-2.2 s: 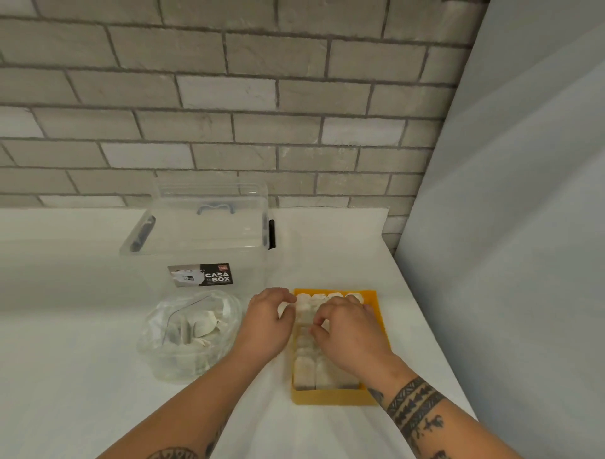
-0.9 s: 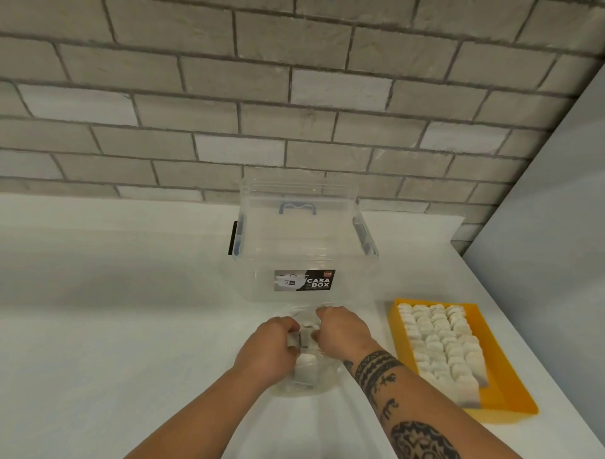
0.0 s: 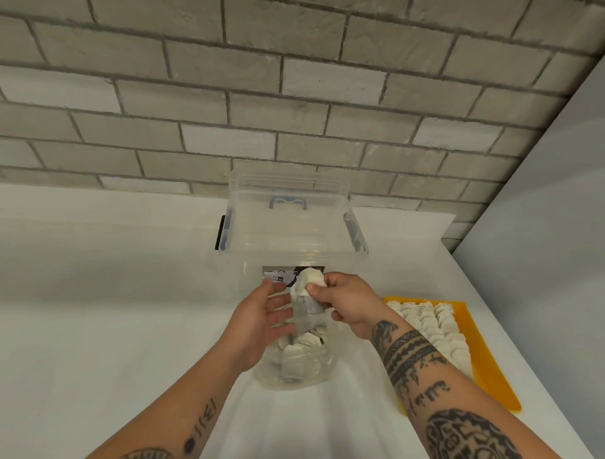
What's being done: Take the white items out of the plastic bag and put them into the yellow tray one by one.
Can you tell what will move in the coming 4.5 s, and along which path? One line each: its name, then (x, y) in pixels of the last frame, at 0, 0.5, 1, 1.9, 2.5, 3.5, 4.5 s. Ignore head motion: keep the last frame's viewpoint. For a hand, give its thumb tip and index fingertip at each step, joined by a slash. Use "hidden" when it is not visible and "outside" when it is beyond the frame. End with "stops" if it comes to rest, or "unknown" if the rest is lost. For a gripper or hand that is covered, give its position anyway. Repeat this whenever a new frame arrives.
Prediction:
bunch of white tea bags: (309, 290) (278, 314) (262, 315) (303, 306) (353, 309) (450, 316) (440, 323)
white tea bag: hidden hidden hidden hidden hidden (492, 323) (512, 353)
left hand: (273, 279)/(290, 289) (286, 298)/(294, 293) (267, 307)/(266, 298) (300, 281)/(320, 289) (371, 316)/(373, 306) (474, 323)/(464, 309) (459, 326)/(443, 316)
right hand: (305, 288)/(306, 289) (285, 299)/(283, 287) (300, 338)/(305, 323) (302, 291)/(300, 286) (351, 283)/(347, 277) (470, 313)/(466, 302) (487, 342)/(485, 338)

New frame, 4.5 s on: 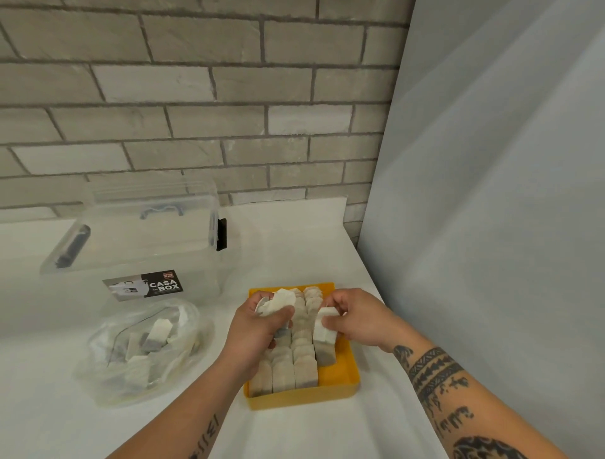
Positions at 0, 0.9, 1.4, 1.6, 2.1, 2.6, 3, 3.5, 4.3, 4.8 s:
bunch of white tea bags: (277, 308) (275, 308) (274, 308) (275, 306) (288, 307) (289, 314) (273, 317) stops
white tea bag: (325, 326) (327, 354) (324, 355) (324, 355) (327, 356) (327, 356) (327, 356) hidden hidden hidden
white tea bag: hidden hidden hidden hidden hidden (316, 315) (326, 324) (331, 366) (328, 363) (326, 360)
left hand: (294, 308)/(283, 301) (291, 308)/(278, 297) (290, 308)/(276, 296) (291, 308)/(279, 300) (300, 314)/(291, 303) (316, 319)/(303, 309) (295, 318)/(285, 313) stops
right hand: (322, 319)/(321, 315) (332, 358)/(328, 332) (319, 348)/(330, 339) (316, 343)/(328, 338) (320, 305)/(321, 302) (315, 310)/(316, 306) (327, 318)/(329, 314) (326, 349)/(325, 342) (331, 365)/(340, 360) (320, 365)/(334, 350)

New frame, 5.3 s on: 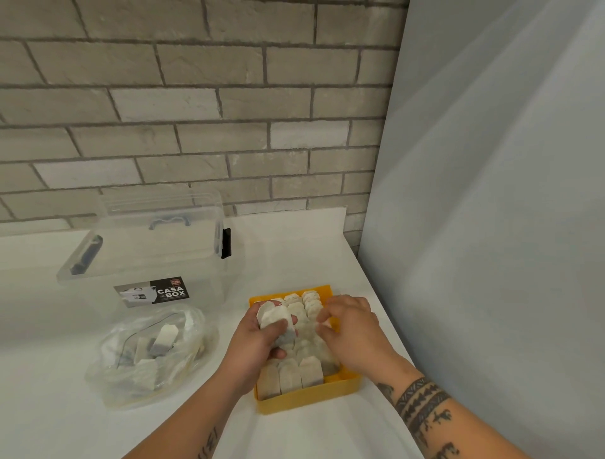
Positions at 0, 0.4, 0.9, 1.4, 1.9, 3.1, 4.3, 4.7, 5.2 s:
bunch of white tea bags: (277, 320) (290, 320) (287, 318) (290, 322) (273, 324) (273, 322) (277, 320) (283, 317) (277, 325)
white tea bag: hidden hidden (309, 317) (316, 321) (332, 353) (327, 364) stops
white tea bag: hidden hidden hidden hidden hidden hidden hidden (299, 334) (305, 323)
left hand: (285, 323)/(283, 309) (311, 332)/(298, 310) (311, 332)/(301, 315) (315, 337)/(305, 319) (295, 325)/(288, 318) (293, 324)/(286, 318) (279, 322)/(283, 305) (300, 309)/(291, 299) (285, 298)/(294, 299)
right hand: (316, 325)/(317, 324) (306, 318)/(304, 314) (313, 310)/(314, 313) (312, 326)/(310, 313) (333, 345)/(330, 343) (321, 370)/(327, 341) (317, 324)/(320, 319) (314, 321)/(317, 327) (313, 319)/(313, 329)

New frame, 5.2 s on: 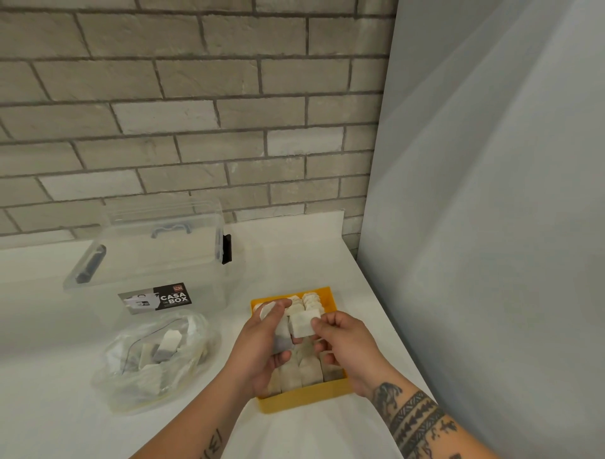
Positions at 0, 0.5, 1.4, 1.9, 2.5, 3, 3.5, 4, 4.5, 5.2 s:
bunch of white tea bags: (278, 326) (284, 326) (263, 322) (263, 321) (259, 310) (259, 312) (249, 310) (232, 320) (231, 323) (245, 319)
white tea bag: (304, 324) (316, 317) (327, 374) stops
left hand: (285, 300)/(293, 301) (310, 319)/(303, 317) (281, 320)/(283, 323) (281, 320)/(283, 322) (273, 305)/(275, 309) (272, 307)/(274, 312) (264, 303)/(268, 307) (246, 314)/(250, 313) (246, 315)/(250, 316) (244, 317)/(253, 307)
right hand: (312, 320)/(312, 329) (320, 305)/(320, 306) (324, 369)/(328, 362) (323, 366)/(330, 350) (315, 307)/(321, 293) (309, 301)/(310, 307) (310, 304)/(302, 311) (311, 309)/(319, 297) (288, 343)/(281, 320) (269, 327)/(260, 316)

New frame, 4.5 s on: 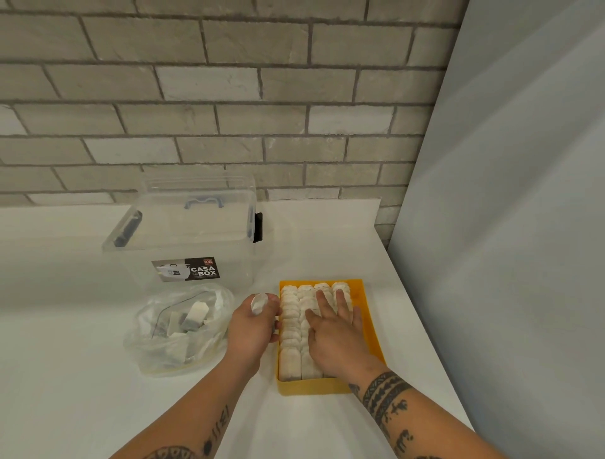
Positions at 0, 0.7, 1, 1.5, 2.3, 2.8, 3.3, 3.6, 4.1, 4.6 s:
bunch of white tea bags: (259, 304) (272, 302) (274, 284) (266, 286) (257, 252) (268, 283) (269, 287) (264, 285) (277, 271) hidden
white tea bag: hidden hidden hidden (280, 292) (294, 255) (291, 289) stops
left hand: (274, 298)/(278, 299) (272, 299)/(281, 290) (283, 284)/(286, 280) (272, 282)/(277, 273) (268, 245)/(272, 245) (281, 282)/(280, 284) (285, 291)/(278, 290) (280, 285)/(276, 286) (279, 266)/(289, 276) (287, 259)/(285, 260)
right hand: (314, 331)/(307, 306) (297, 313)/(288, 300) (283, 290)/(286, 282) (278, 293)/(283, 280) (295, 252)/(302, 257) (294, 289)/(298, 287) (295, 282)/(300, 283) (293, 282)/(303, 286) (289, 272)/(291, 270) (292, 266)/(301, 271)

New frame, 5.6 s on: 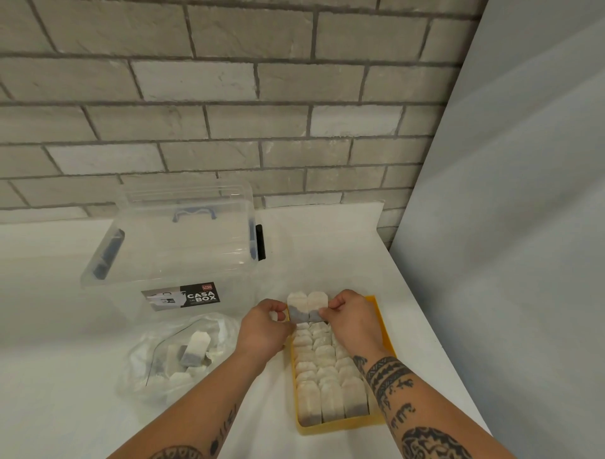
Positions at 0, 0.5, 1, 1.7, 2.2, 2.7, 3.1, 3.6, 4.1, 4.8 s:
white tea bag: hidden hidden (313, 292) (338, 304) (336, 305) (338, 306) (335, 308) stops
white tea bag: hidden hidden hidden hidden hidden hidden hidden (186, 378) (180, 379) (158, 351)
left hand: (291, 322)/(288, 309) (276, 286)/(277, 272) (309, 282)/(315, 278) (294, 292)/(295, 286) (293, 299)/(291, 291) (286, 295)/(285, 286) (230, 291)/(236, 284) (185, 388)/(179, 367) (186, 397)/(184, 365) (154, 309)/(191, 321)
right hand: (320, 308)/(330, 306) (340, 279)/(340, 279) (314, 296)/(315, 300) (342, 291)/(341, 294) (345, 296)/(342, 297) (342, 299)/(342, 286) (270, 304)/(267, 300) (200, 378)/(199, 369) (176, 384)/(183, 374) (157, 343)/(163, 335)

